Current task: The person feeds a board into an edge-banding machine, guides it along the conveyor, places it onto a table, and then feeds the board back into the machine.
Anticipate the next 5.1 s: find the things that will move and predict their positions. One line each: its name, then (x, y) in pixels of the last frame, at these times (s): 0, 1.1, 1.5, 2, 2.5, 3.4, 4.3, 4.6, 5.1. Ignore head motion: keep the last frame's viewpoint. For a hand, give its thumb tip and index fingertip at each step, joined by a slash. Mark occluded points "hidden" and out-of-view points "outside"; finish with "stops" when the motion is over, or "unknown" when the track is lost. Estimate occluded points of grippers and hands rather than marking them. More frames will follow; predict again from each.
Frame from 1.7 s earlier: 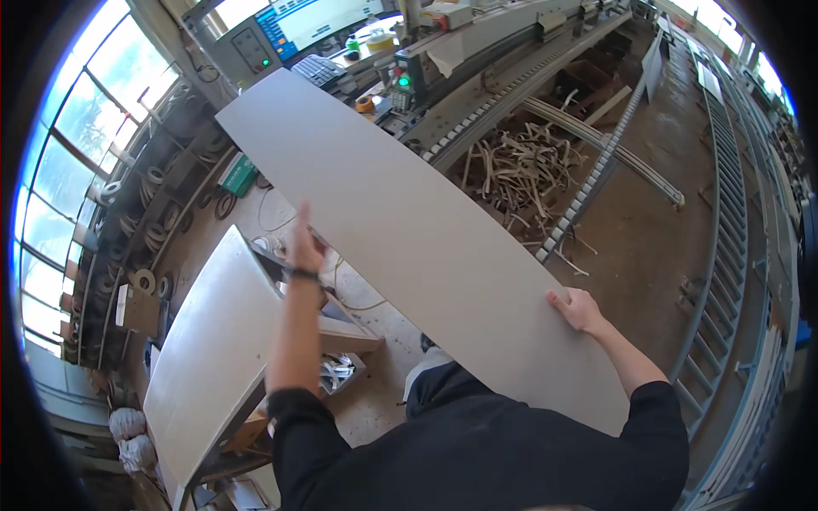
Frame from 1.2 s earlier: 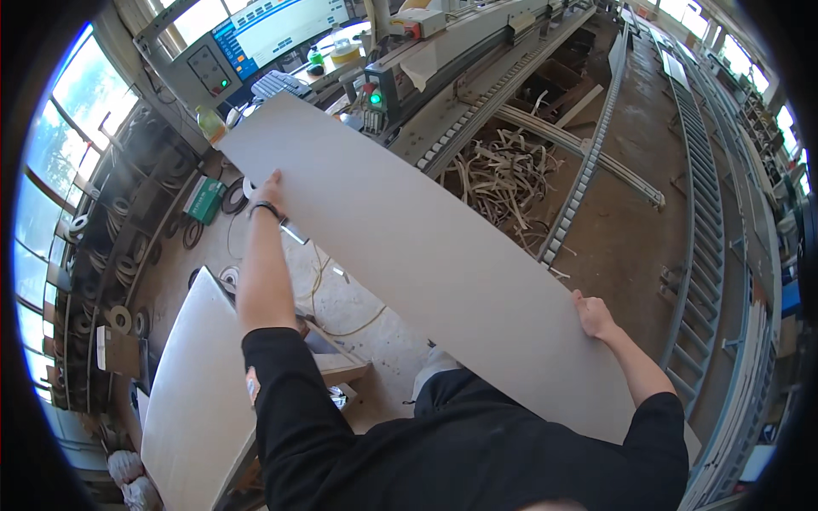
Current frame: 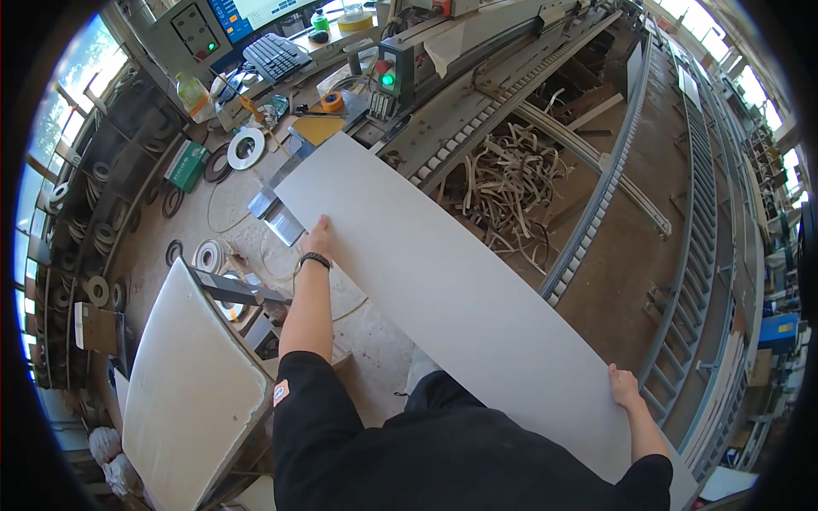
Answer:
long beige board: (454, 304) (479, 271) (472, 268) (479, 259) (484, 252) (488, 239) (505, 217) (529, 198) (565, 179)
left hand: (326, 219)/(320, 227) (342, 200)/(337, 220) (335, 202)/(336, 214) (346, 193)/(346, 209) (353, 190)/(351, 209) (362, 181)/(360, 196) (382, 157)/(380, 175) (398, 140)/(393, 157) (418, 106)/(414, 119)
right hand: (613, 368)/(614, 387) (624, 324)/(626, 343) (617, 324)/(622, 340) (618, 318)/(626, 338) (624, 312)/(630, 332) (629, 304)/(634, 323) (640, 277)/(645, 297) (643, 259)/(649, 278) (647, 226)/(652, 227)

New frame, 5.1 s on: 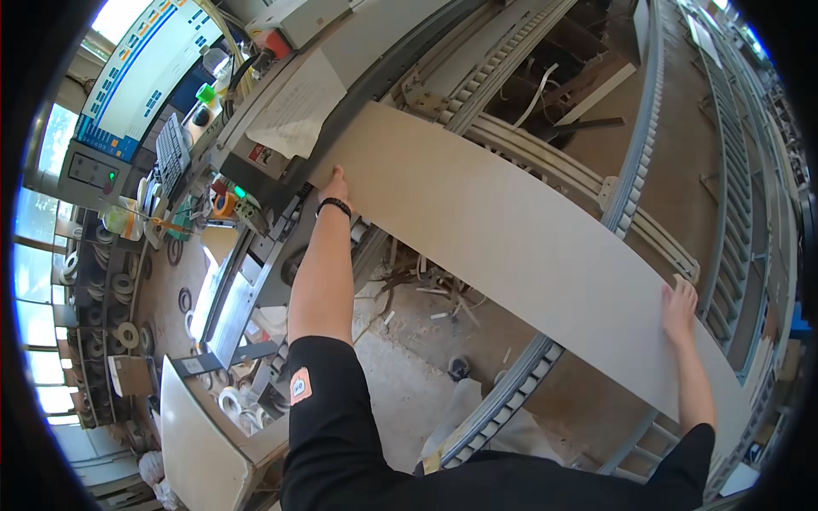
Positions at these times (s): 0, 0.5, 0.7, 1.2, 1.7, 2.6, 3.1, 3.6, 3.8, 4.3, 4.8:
long beige board: (537, 243) (695, 164) (695, 164) (695, 164) (695, 164) (695, 164) (695, 164) (695, 164) (695, 164) (695, 164) (699, 147)
left hand: (333, 166)/(338, 177) (471, 308)/(464, 290) (502, 380)/(498, 360) unknown
right hand: (662, 290)/(670, 286) (581, 455)/(588, 448) (569, 471)/(571, 472) (613, 452)/(611, 449) (636, 448)/(633, 445) (642, 429)/(639, 429) (724, 364)/(722, 363) (728, 298)/(725, 300) (733, 287)/(730, 287) (739, 248)/(735, 249) (763, 178)/(760, 177)

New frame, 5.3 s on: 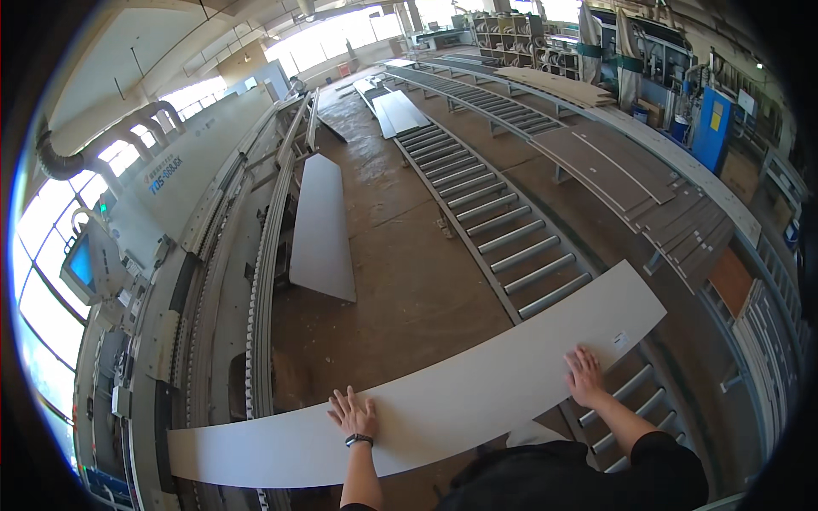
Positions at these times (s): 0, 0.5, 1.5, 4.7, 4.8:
long beige board: (454, 406) (439, 384) (411, 348) (388, 226) (388, 225)
left hand: (369, 405)/(348, 391) (346, 369)/(333, 358) (342, 303)/(331, 294) (327, 69)/(319, 61) (324, 70)/(317, 61)
right hand: (568, 377)/(566, 358) (539, 342)/(539, 322) (504, 271)/(502, 254) (413, 161)/(413, 155) (413, 160)/(412, 154)

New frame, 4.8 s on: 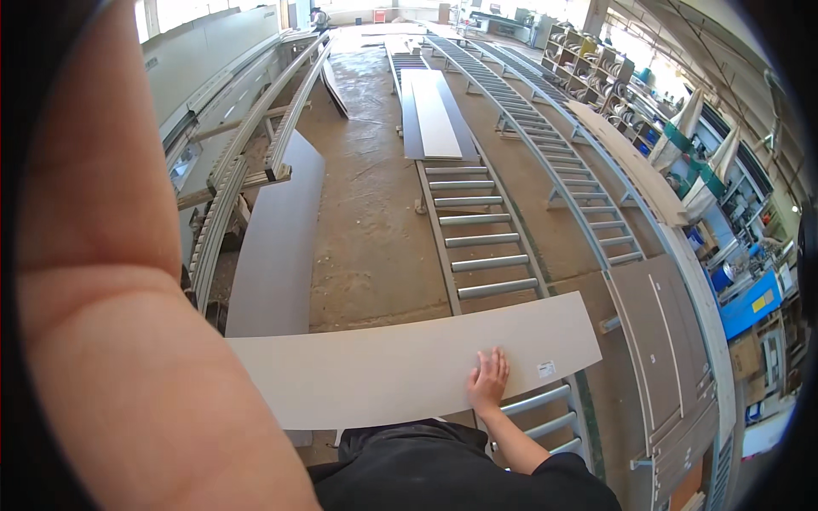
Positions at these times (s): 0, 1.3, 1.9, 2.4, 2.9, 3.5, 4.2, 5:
long beige board: (377, 374) (317, 283) (346, 225) (364, 188) (370, 168) (385, 147) (383, 128) (367, 118)
right hand: (475, 372)/(479, 355) (443, 268)/(449, 254) (419, 229)/(424, 214) (405, 197)/(408, 186) (403, 176)/(406, 167) (389, 151)/(395, 143) (382, 131)/(386, 122) (382, 111)/(385, 105)

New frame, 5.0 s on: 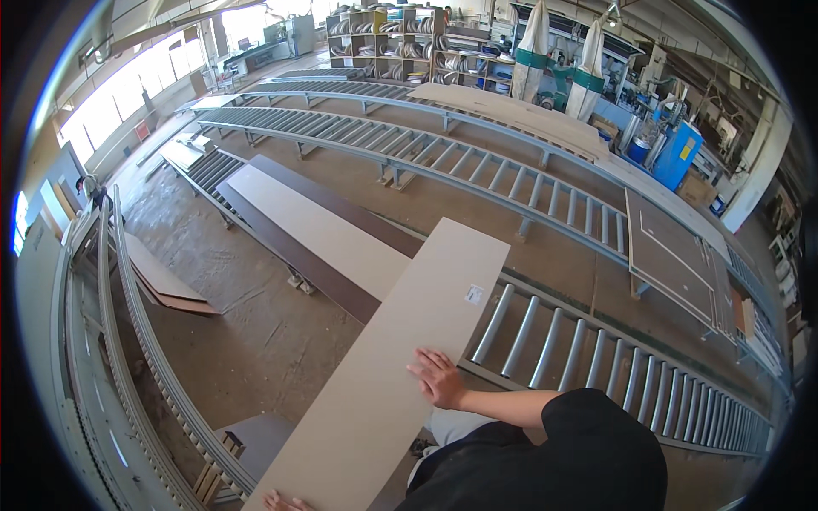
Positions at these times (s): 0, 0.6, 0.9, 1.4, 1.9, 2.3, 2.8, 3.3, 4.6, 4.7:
long beige board: (383, 396) (313, 394) (275, 397) (232, 401) (210, 382) (197, 350) (189, 309) (179, 288) (165, 249) (165, 247)
left hand: (289, 496)/(271, 490) (253, 464)/(235, 452) (232, 446)/(216, 438) (210, 408)/(197, 401) (190, 378)/(178, 372) (176, 359)/(167, 353) (162, 343)/(153, 335) (152, 324)/(143, 315) (136, 287)/(132, 279) (135, 286)/(131, 279)
right hand: (423, 381)/(412, 365) (375, 353)/(362, 336) (351, 336)/(336, 320) (315, 290)/(301, 282) (291, 270)/(278, 263) (271, 259)/(259, 251) (247, 252)/(238, 244) (231, 240)/(224, 232) (200, 215)/(195, 210) (197, 214)/(193, 209)

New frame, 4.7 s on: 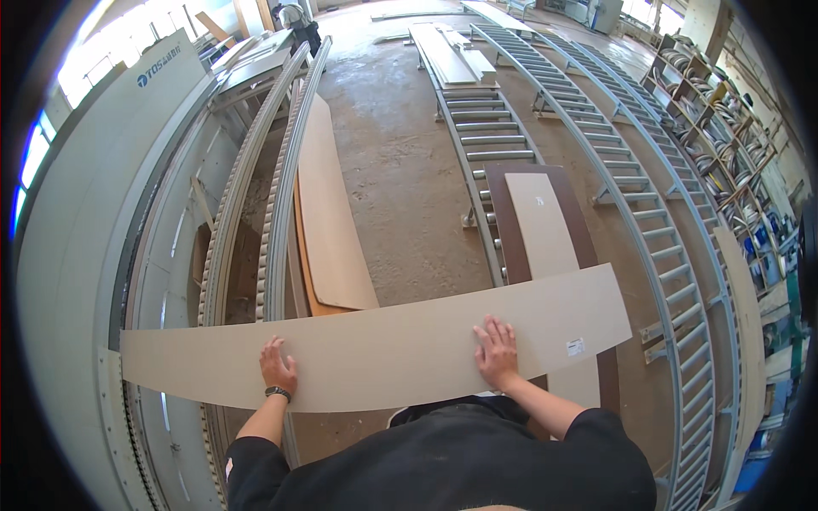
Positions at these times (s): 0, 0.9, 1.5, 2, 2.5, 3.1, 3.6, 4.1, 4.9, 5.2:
long beige board: (383, 358) (352, 276) (367, 217) (400, 197) (426, 169) (350, 141) (325, 131) (330, 112) (333, 91) (324, 89)
left hand: (289, 359)/(282, 341) (280, 291)/(261, 286) (287, 238)/(280, 228) (277, 212)/(272, 206) (310, 187)/(312, 174) (325, 161)/(308, 153) (332, 132)/(320, 124) (331, 118)/(321, 110) (333, 95)/(326, 90) (339, 88)/(331, 83)
right hand: (481, 348)/(478, 328) (464, 261)/(460, 243) (456, 209)/(451, 192) (443, 184)/(443, 173) (448, 189)/(449, 180) (443, 152)/(443, 142) (407, 115)/(409, 105) (383, 94)/(384, 86) (381, 75)/(382, 71) (383, 69)/(384, 65)

